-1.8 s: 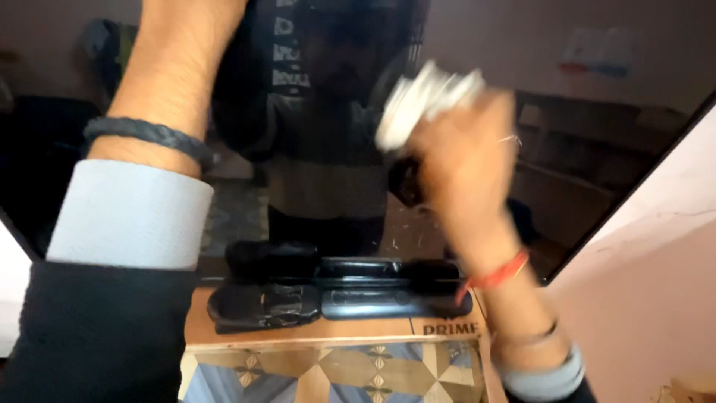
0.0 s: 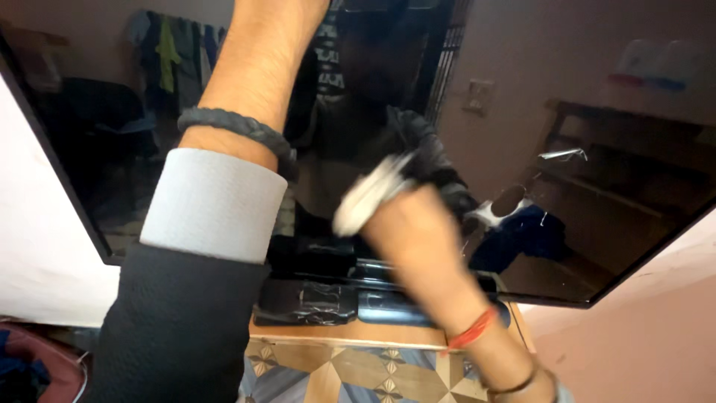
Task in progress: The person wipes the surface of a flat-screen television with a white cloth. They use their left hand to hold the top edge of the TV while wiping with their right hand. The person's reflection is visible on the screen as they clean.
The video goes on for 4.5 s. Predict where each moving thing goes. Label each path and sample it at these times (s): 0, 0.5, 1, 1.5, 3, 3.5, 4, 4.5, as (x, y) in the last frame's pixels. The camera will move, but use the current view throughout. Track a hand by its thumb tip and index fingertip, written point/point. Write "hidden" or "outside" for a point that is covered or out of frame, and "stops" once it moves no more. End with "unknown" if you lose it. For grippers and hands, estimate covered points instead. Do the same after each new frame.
white cloth: (371, 194) (361, 162) (451, 53) (423, 92) (176, 32) outside outside (76, 118)
right hand: (393, 214)/(385, 208) (379, 179)/(381, 172) (417, 84)/(461, 57) (451, 91)/(458, 81) (487, 104)/(478, 84) (519, 102)/(536, 81) (519, 96)/(530, 78) (510, 96)/(524, 76)

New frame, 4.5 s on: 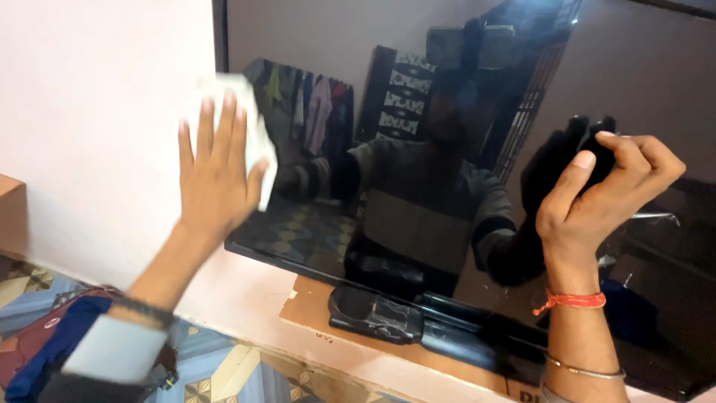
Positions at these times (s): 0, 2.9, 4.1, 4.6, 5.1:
white cloth: (242, 132) hidden (240, 107) (235, 136) (229, 164)
left hand: (265, 162)/(240, 111) (409, 10)/outside (235, 98)/(217, 90) unknown
right hand: (588, 158)/(603, 143) (616, 172)/(619, 161) (607, 156)/(607, 146) (610, 159)/(616, 150) (606, 165)/(608, 153)

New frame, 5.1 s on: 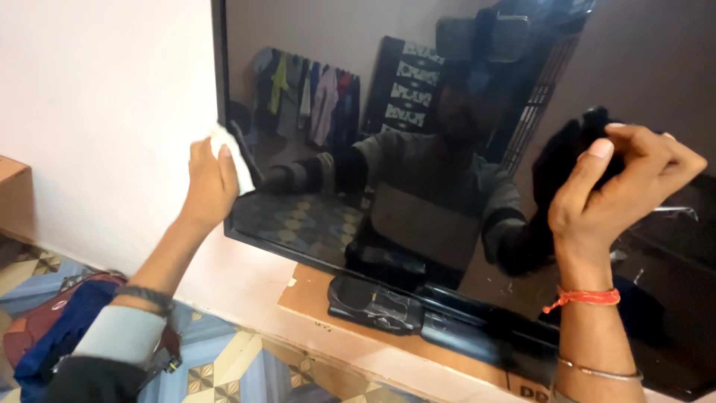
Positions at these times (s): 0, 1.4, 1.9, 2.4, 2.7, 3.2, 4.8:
white cloth: (233, 159) (238, 138) (225, 72) outside (236, 93) (347, 4) outside
left hand: (227, 151)/(224, 139) (229, 127)/(230, 134) (217, 58)/(214, 78) outside (227, 83)/(222, 79) (349, 16)/(325, 5) unknown
right hand: (604, 159)/(606, 147) (589, 151)/(598, 144) (584, 151)/(594, 142) (589, 148)/(595, 138) (586, 153)/(592, 142) (583, 151)/(591, 141) outside

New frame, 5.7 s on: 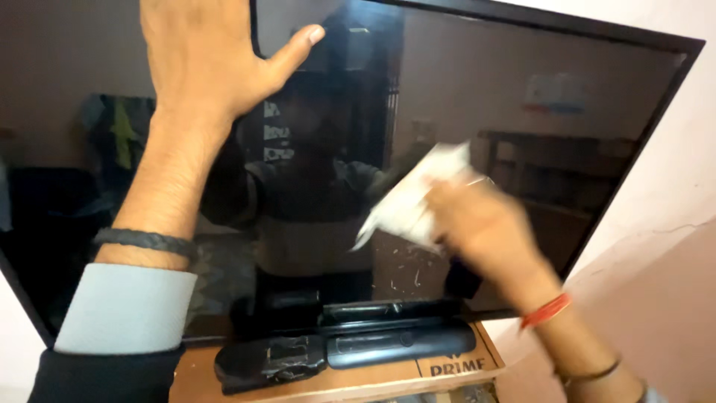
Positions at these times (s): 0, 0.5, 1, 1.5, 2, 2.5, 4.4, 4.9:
white cloth: (416, 199) (455, 144) (493, 69) (512, 73) (567, 79) (573, 99) (458, 134) (434, 139)
right hand: (447, 213)/(434, 194) (475, 164)/(466, 151) (490, 108)/(478, 90) (504, 108)/(500, 89) (574, 108)/(564, 88) (579, 125)/(573, 113) (464, 190)/(463, 143) (435, 185)/(429, 162)

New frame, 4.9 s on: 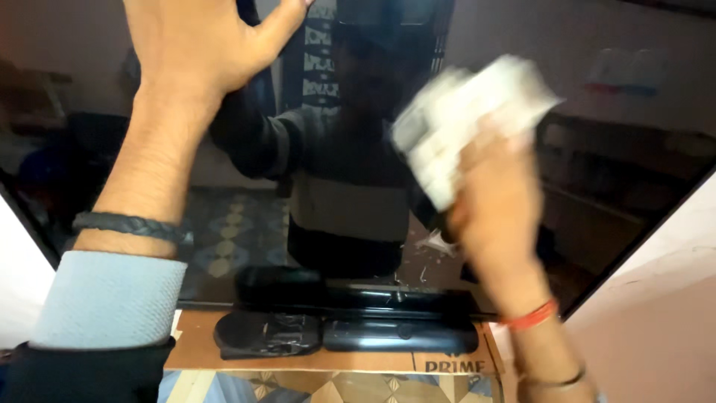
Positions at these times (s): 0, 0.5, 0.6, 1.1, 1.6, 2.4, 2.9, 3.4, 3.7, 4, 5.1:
white cloth: (470, 121) (448, 286) (443, 284) (316, 281) (355, 272) (304, 281) (384, 269) (424, 239) (429, 212) (423, 242) (389, 216)
right hand: (463, 175)/(459, 148) (442, 306)/(449, 297) (437, 308)/(442, 290) (337, 302)/(344, 279) (378, 298)/(376, 281) (333, 310)/(316, 292) (399, 302)/(394, 285) (431, 277)/(418, 261) (428, 251)/(423, 238) (415, 256)/(425, 243) (408, 241)/(397, 227)

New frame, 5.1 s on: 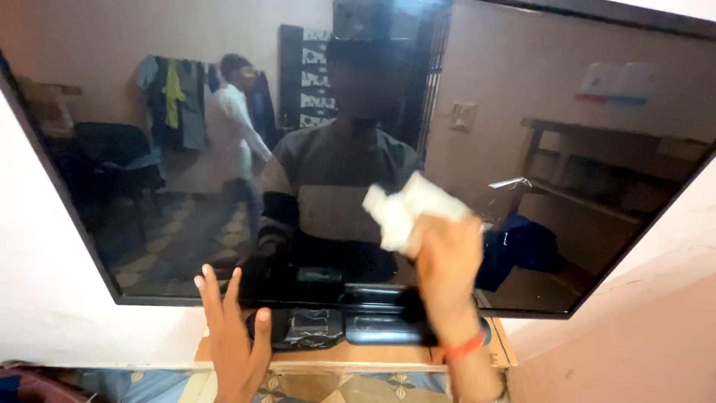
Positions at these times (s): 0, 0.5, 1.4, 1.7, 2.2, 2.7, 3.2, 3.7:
white cloth: (414, 210) (336, 272) (302, 155) (382, 281) (245, 259) (554, 284) (567, 296) (498, 315)
left hand: (266, 309)/(236, 274) (268, 307)/(235, 271) (263, 308)/(229, 270) (263, 310)/(222, 271) (258, 311)/(219, 272) (257, 310)/(217, 273) (261, 307)/(221, 279) (252, 312)/(213, 282)
right hand: (430, 232)/(422, 219) (347, 286)/(333, 274) (311, 187)/(313, 164) (398, 302)/(384, 287) (264, 285)/(253, 270) (555, 298)/(562, 284) (555, 316)/(555, 301) (526, 332)/(516, 314)

